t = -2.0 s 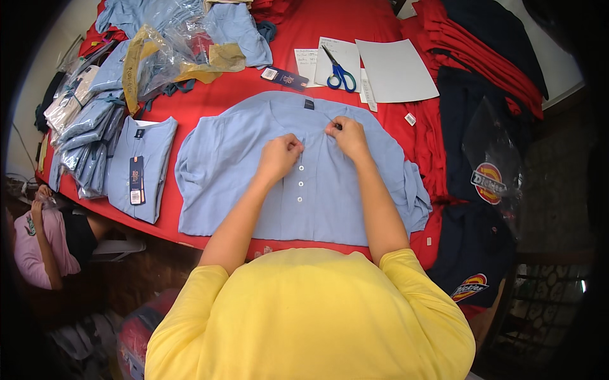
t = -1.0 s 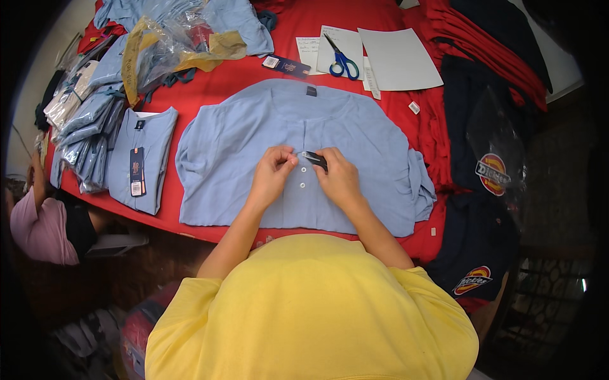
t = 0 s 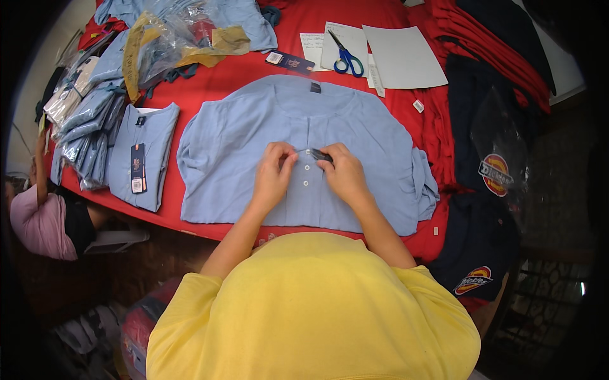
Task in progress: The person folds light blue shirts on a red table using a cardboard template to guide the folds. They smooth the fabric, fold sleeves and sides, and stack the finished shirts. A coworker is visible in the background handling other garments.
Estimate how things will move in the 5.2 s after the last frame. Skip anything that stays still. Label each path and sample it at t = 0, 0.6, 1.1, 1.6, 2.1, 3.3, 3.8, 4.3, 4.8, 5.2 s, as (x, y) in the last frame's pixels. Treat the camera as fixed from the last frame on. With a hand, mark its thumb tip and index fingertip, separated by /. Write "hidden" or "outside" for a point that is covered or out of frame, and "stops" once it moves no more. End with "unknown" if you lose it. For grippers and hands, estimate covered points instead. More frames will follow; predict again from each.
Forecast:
black thread snips: (321, 156) (319, 156) (334, 148) (333, 161) (316, 180) (320, 164) (321, 176) (316, 173) (324, 168) (322, 165)
left hand: (296, 157)/(294, 155) (298, 145)/(295, 143) (303, 162)/(298, 157) (299, 159)/(297, 160) (300, 161)/(297, 161) (296, 164)/(294, 163) (301, 180)/(299, 181) (305, 183)/(302, 181) (212, 234)/(206, 239) (246, 192)/(244, 188)
right hand: (320, 160)/(322, 152) (319, 163)/(323, 154) (329, 153)/(331, 146) (328, 165)/(330, 156) (317, 186)/(318, 177) (313, 171)/(318, 159) (321, 181)/(326, 173) (315, 177)/(316, 171) (318, 170)/(320, 161) (315, 166)/(317, 163)

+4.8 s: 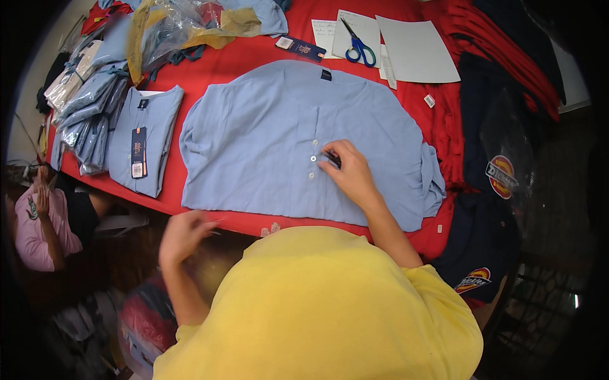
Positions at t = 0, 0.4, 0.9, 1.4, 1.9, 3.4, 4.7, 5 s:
black thread snips: (331, 158) (329, 155) (330, 136) (312, 129) (202, 161) (313, 163) (339, 112) (336, 142)
left hand: (213, 223)/(207, 228) (250, 180)/(248, 176) (305, 173)/(301, 169) (307, 180)/(302, 179) (304, 174)/(303, 169) (314, 186)/(302, 147) (315, 153)/(313, 143) (310, 141)/(308, 136)
right hand: (325, 160)/(327, 151) (322, 155)/(324, 152) (310, 136)/(317, 137) (282, 122)/(288, 126) (175, 149)/(170, 150) (314, 161)/(316, 154) (324, 114)/(328, 116) (325, 143)/(326, 145)

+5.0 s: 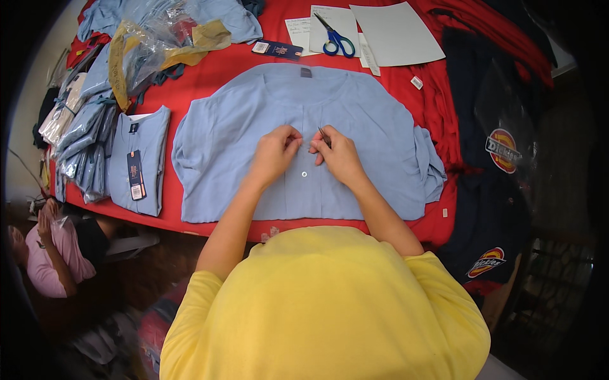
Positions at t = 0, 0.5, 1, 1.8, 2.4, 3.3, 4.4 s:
light blue buttoned shirt: (305, 148) (305, 148) (305, 150) (306, 149) (311, 146) (318, 148) (304, 148)
black thread snips: (325, 139) (329, 141) (327, 153) (332, 147) (322, 146) (305, 146) (309, 144)
left hand: (298, 141)/(297, 137) (294, 147)/(293, 142) (295, 174)/(294, 166) (295, 178)/(298, 172) (283, 157)/(284, 148) (289, 151)/(286, 146) (300, 150)/(299, 148)
right hand: (315, 142)/(316, 143) (318, 145)/(314, 145) (320, 150)/(316, 148) (319, 152)/(316, 150) (302, 148)/(300, 143) (296, 142)/(299, 143) (319, 150)/(313, 142)

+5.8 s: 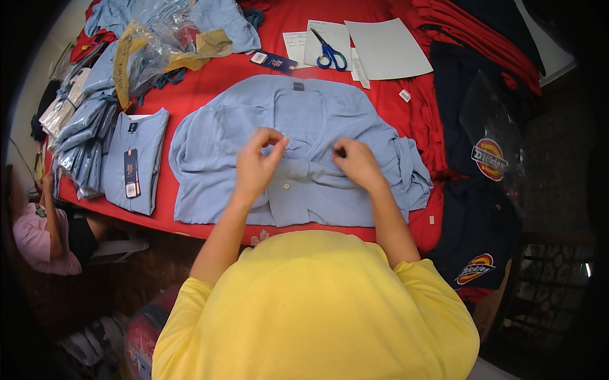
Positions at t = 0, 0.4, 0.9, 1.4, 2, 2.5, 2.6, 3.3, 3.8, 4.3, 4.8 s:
light blue buttoned shirt: (296, 156) (293, 147) (293, 144) (297, 146) (295, 150) (290, 151) stops
black thread snips: (341, 152) (346, 99) (331, 163) (339, 99) (342, 117) (292, 140) (291, 137) (295, 136) (299, 143) (312, 130) (306, 144)
left hand: (287, 145)/(281, 143) (253, 96)/(250, 92) (299, 173)/(294, 169) (316, 159)/(319, 132) (304, 120)/(302, 107) (284, 165)/(278, 132) (286, 171)/(277, 130) unknown
right hand: (334, 155)/(336, 149) (350, 103)/(344, 93) (326, 166)/(329, 161) (330, 103)/(334, 100) (333, 119)/(338, 115) (293, 140)/(293, 134) (291, 138)/(292, 134) (293, 137)/(296, 131) (296, 141)/(297, 137) (305, 132)/(305, 123) (300, 152)/(303, 141)

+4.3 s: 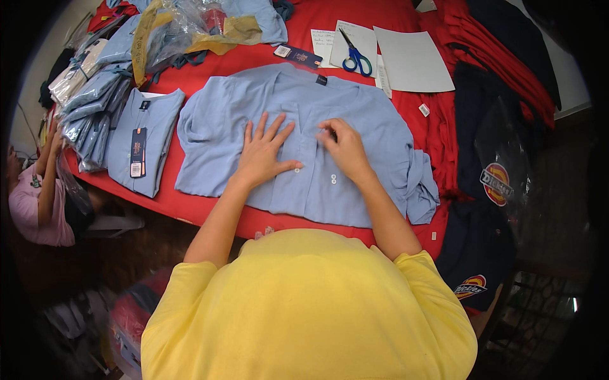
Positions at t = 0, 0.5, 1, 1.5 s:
black thread snips: (331, 133) (322, 146) (309, 155) (322, 139)
left hand: (297, 169)/(292, 125) (294, 152)/(292, 146) (291, 146)/(291, 144) (292, 143)/(288, 140)
right hand: (324, 133)/(325, 125) (316, 153)/(320, 142) (310, 162)/(310, 152) (322, 144)/(323, 140)

